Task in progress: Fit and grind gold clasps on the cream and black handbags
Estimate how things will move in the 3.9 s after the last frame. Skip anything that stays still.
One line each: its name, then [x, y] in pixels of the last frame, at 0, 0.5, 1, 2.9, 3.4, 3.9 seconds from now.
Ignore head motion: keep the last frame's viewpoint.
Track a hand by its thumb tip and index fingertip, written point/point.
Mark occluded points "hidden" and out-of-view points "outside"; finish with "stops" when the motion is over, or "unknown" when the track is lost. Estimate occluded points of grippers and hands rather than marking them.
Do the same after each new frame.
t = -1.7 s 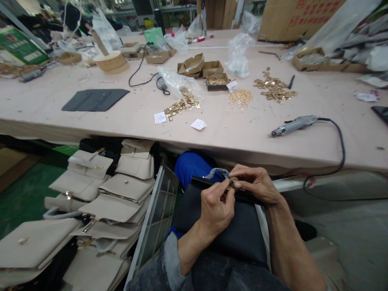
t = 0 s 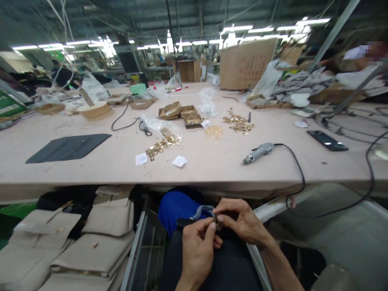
black handbag: [219, 260] [215, 244] [211, 243] hidden hidden hidden
right hand: [218, 217]/[213, 215] [213, 214]/[211, 212] [213, 208]/[212, 208] unknown

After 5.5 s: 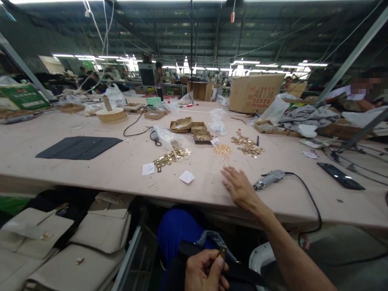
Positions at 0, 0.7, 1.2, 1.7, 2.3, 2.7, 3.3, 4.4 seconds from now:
black handbag: [221, 275] [218, 290] outside [224, 290] [221, 282] [219, 280] [220, 282] outside
grey corded electric screwdriver: [270, 179] [276, 176] [271, 178] [253, 173] [247, 171] [246, 170] [247, 172] [251, 172]
right hand: [226, 181]/[224, 172] [270, 170]/[277, 172] [268, 170]/[270, 168] [253, 159]/[254, 164] [248, 157]/[248, 163] [246, 156]/[247, 162] [251, 156]/[249, 163] [250, 158]/[252, 164]

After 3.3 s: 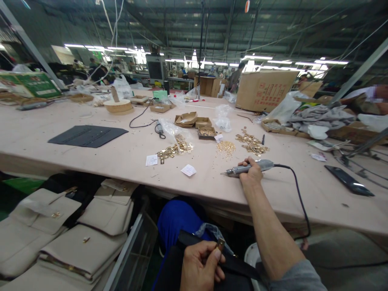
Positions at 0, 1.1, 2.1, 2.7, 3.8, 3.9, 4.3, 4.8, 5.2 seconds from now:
black handbag: [215, 270] [216, 278] [216, 281] [216, 282] [213, 283] stops
grey corded electric screwdriver: [250, 168] [254, 169] [255, 170] [256, 170] [255, 183] [254, 182] stops
right hand: [255, 153]/[252, 161] [254, 155]/[255, 162] [256, 155]/[256, 163] [256, 155]/[257, 163] [253, 170]/[256, 175] [253, 168]/[256, 174] [249, 166]/[253, 171] stops

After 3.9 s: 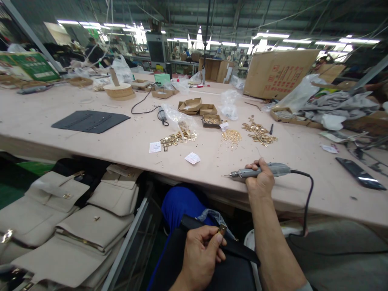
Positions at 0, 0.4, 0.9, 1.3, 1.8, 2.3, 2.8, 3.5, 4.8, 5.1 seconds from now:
black handbag: [215, 263] [215, 263] [215, 264] [216, 265] [215, 278] outside outside outside outside outside
grey corded electric screwdriver: [261, 171] [258, 169] [259, 170] [259, 170] [270, 177] [293, 219] [285, 221] [279, 229] [260, 216] [258, 217]
right hand: [260, 157]/[262, 163] [256, 155]/[260, 160] [257, 156]/[261, 162] [257, 156]/[260, 162] [269, 160]/[272, 167] [275, 201]/[284, 202] [264, 202]/[272, 203] [250, 209]/[258, 211] [230, 203]/[238, 204] [227, 205]/[233, 206]

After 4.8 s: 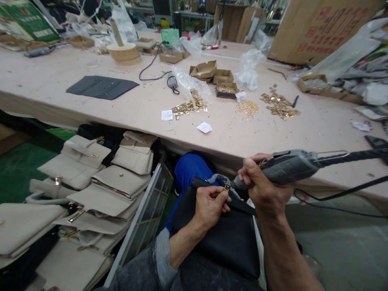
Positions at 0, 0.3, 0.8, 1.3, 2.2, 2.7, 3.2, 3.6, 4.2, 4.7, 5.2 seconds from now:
black handbag: [219, 231] [219, 234] [224, 232] [224, 212] [225, 201] [225, 200] [225, 202] [224, 203] [225, 203] [223, 205] [224, 232]
grey corded electric screwdriver: [274, 171] [272, 172] [333, 167] [297, 130] [268, 124] [268, 123] [268, 123] [268, 123] [268, 122] [277, 123] [307, 164]
left hand: [231, 191]/[231, 196] [230, 192]/[230, 197] [233, 190]/[233, 195] [233, 187]/[232, 193] [231, 184]/[231, 191] [231, 185]/[231, 191] [231, 185]/[231, 191] [231, 185]/[231, 192] [231, 185]/[232, 192] [233, 183]/[233, 192] [235, 191]/[236, 187]
right hand: [245, 160]/[252, 162] [241, 162]/[247, 164] [310, 153]/[314, 155] [296, 116]/[299, 120] [266, 112]/[271, 117] [266, 111]/[270, 117] [267, 111]/[270, 117] [268, 109]/[271, 117] [267, 108]/[270, 116] [274, 108]/[278, 114] [298, 150]/[306, 152]

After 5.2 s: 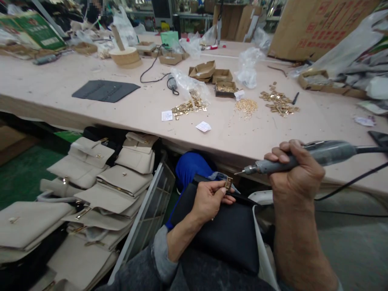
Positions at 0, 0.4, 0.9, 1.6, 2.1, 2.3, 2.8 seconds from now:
grey corded electric screwdriver: [300, 158] [298, 185] [294, 189] [263, 170] [256, 173] [267, 182] [337, 205]
right hand: [291, 145]/[299, 147] [275, 169]/[284, 169] [265, 174]/[273, 174] [230, 169]/[236, 166] [224, 175]/[230, 172] [234, 184]/[239, 182] [351, 208]/[355, 195]

